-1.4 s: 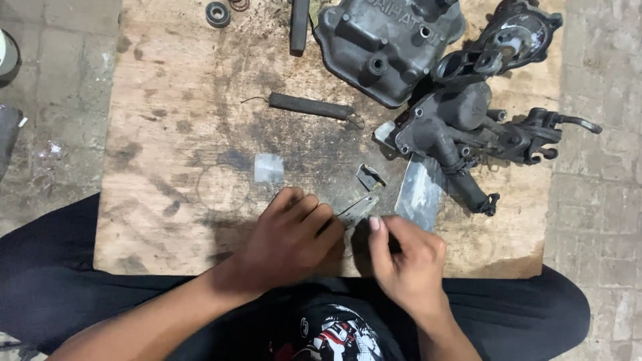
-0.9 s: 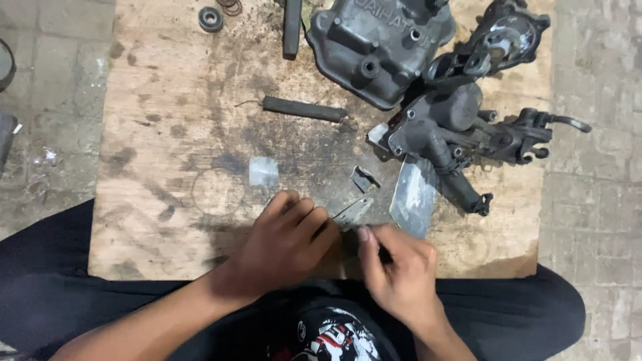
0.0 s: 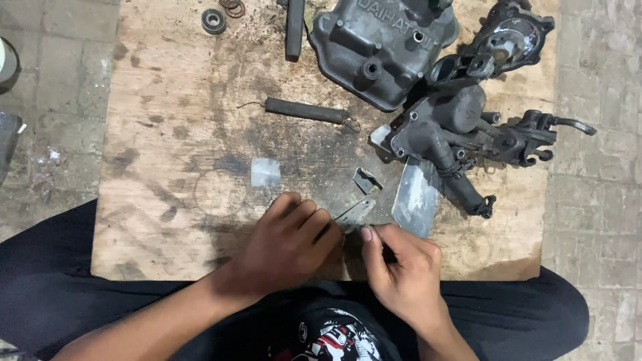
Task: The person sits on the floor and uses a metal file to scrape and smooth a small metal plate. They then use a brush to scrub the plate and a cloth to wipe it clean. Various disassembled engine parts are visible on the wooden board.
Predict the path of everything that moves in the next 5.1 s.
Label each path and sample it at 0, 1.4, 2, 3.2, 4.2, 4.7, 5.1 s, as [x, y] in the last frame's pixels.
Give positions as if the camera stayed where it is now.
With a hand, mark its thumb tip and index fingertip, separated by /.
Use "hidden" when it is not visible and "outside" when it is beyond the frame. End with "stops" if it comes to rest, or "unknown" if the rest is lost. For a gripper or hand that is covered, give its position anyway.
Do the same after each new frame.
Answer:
small metal plate with holes: [353, 214] [351, 215] [352, 215] [345, 213] [339, 207] stops
small flat dark abrasive file: hidden hidden hidden [354, 232] [382, 210] [367, 210] [367, 207]
left hand: [337, 237]/[336, 226] [339, 244]/[334, 228] [334, 238]/[336, 224] [323, 225]/[319, 225] [323, 213]/[310, 215] [322, 219]/[306, 219] [323, 217]/[307, 220]
right hand: [369, 235]/[366, 243] [369, 228]/[363, 235] [366, 237]/[362, 245] [369, 244]/[376, 200] [395, 209]/[386, 212] [378, 205]/[374, 218] [375, 201]/[368, 218]

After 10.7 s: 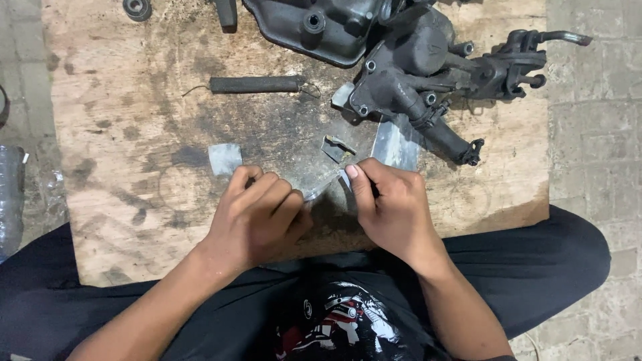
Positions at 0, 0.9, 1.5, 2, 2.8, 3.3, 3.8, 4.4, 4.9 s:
small metal plate with holes: [323, 188] [320, 189] [322, 188] [322, 187] [321, 189] [320, 190] [323, 183] [334, 194] [331, 196]
small flat dark abrasive file: [345, 178] [342, 181] [344, 183] [348, 182] [342, 182] [345, 184] [361, 173] [365, 178] [364, 182]
left hand: [305, 196]/[291, 207] [308, 197]/[289, 209] [309, 197]/[293, 207] [309, 199]/[291, 206] [308, 194]/[294, 207] [312, 199]/[291, 207] [309, 195]/[291, 206] [319, 209]/[316, 208] [317, 227]/[314, 204]
right hand: [351, 163]/[356, 194] [350, 166]/[353, 195] [346, 168]/[351, 194] [353, 164]/[356, 190] [346, 168]/[360, 200] [351, 167]/[359, 198] [373, 152]/[371, 182] [373, 185]/[368, 186] [373, 193]/[370, 186]

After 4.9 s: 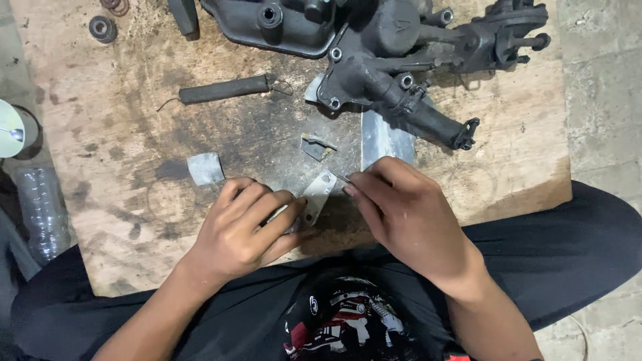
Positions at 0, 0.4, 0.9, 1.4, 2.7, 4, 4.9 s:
small metal plate with holes: [315, 197] [313, 196] [314, 194] [313, 194] [308, 189] [303, 189] [303, 188]
small flat dark abrasive file: [343, 180] [337, 190] [339, 193] [318, 221] [316, 199] [310, 203] [311, 214]
left hand: [303, 228]/[297, 206] [302, 224]/[299, 202] [300, 221]/[298, 203] [310, 226]/[300, 203] [286, 198]/[293, 198] [288, 211]/[288, 196] [286, 210]/[289, 196]
right hand: [354, 191]/[350, 185] [347, 211]/[342, 200] [350, 209]/[342, 198] [324, 235]/[318, 230] [325, 209]/[323, 198] [321, 224]/[310, 210] [325, 221]/[316, 218]

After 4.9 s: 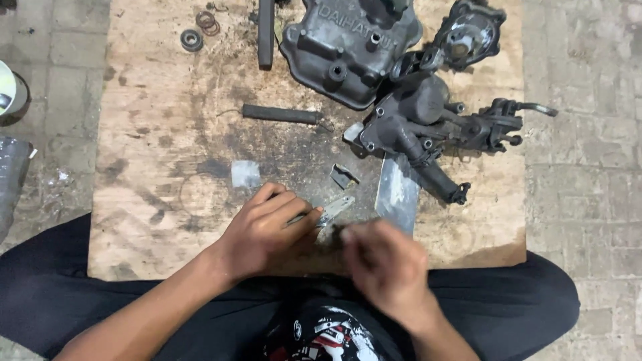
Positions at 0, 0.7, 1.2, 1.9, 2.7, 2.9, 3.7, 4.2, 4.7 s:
small metal plate with holes: [333, 211] [333, 210] [334, 210] [334, 211] [333, 212] [334, 212] [333, 212] [334, 213] [304, 191]
small flat dark abrasive file: [340, 231] [338, 227] [335, 230] [337, 228] [334, 232] [337, 228] [336, 228] [338, 228] [353, 217]
left hand: [314, 226]/[322, 214] [317, 227]/[321, 215] [315, 229]/[322, 216] [315, 228]/[322, 215] [316, 230]/[322, 216] [315, 231]/[321, 217] [314, 231]/[320, 217] [314, 231]/[320, 219] [301, 208]/[307, 176]
right hand: [349, 239]/[347, 233] [345, 227]/[344, 229] [342, 229]/[343, 228] [345, 227]/[344, 228] [343, 228]/[344, 226] [343, 227]/[345, 228] [344, 227]/[345, 226] [345, 227]/[346, 225] [361, 207]/[358, 219]

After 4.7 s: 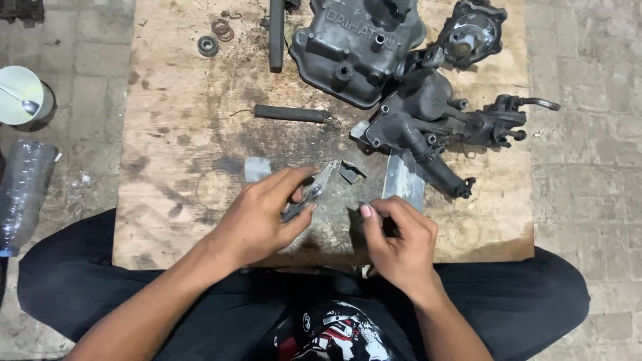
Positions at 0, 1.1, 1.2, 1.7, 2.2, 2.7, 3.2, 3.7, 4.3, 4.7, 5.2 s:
small metal plate with holes: [313, 189] [324, 208] [325, 208] [333, 209] [336, 213] [339, 214] stops
small flat dark abrasive file: [359, 214] [345, 206] [348, 204] [350, 208] [356, 214] [352, 223] [353, 214] [349, 215] [352, 220] [355, 218] [349, 218]
left hand: [310, 205]/[315, 175] [318, 216]/[320, 210] [319, 217]/[321, 211] [324, 224]/[325, 214] [321, 235]/[326, 223] [324, 242]/[327, 219] [323, 244]/[330, 220] [323, 241]/[329, 222] [323, 236]/[329, 218] [325, 237]/[329, 223] [323, 242]/[329, 220]
right hand: [367, 204]/[364, 215] [352, 204]/[346, 214] [352, 206]/[346, 215] [359, 203]/[349, 218] [363, 210]/[360, 223] [357, 222]/[349, 227] [357, 214]/[356, 229] [353, 219]/[351, 228] [354, 222]/[348, 221] [358, 223]/[351, 221] [352, 223]/[346, 228]

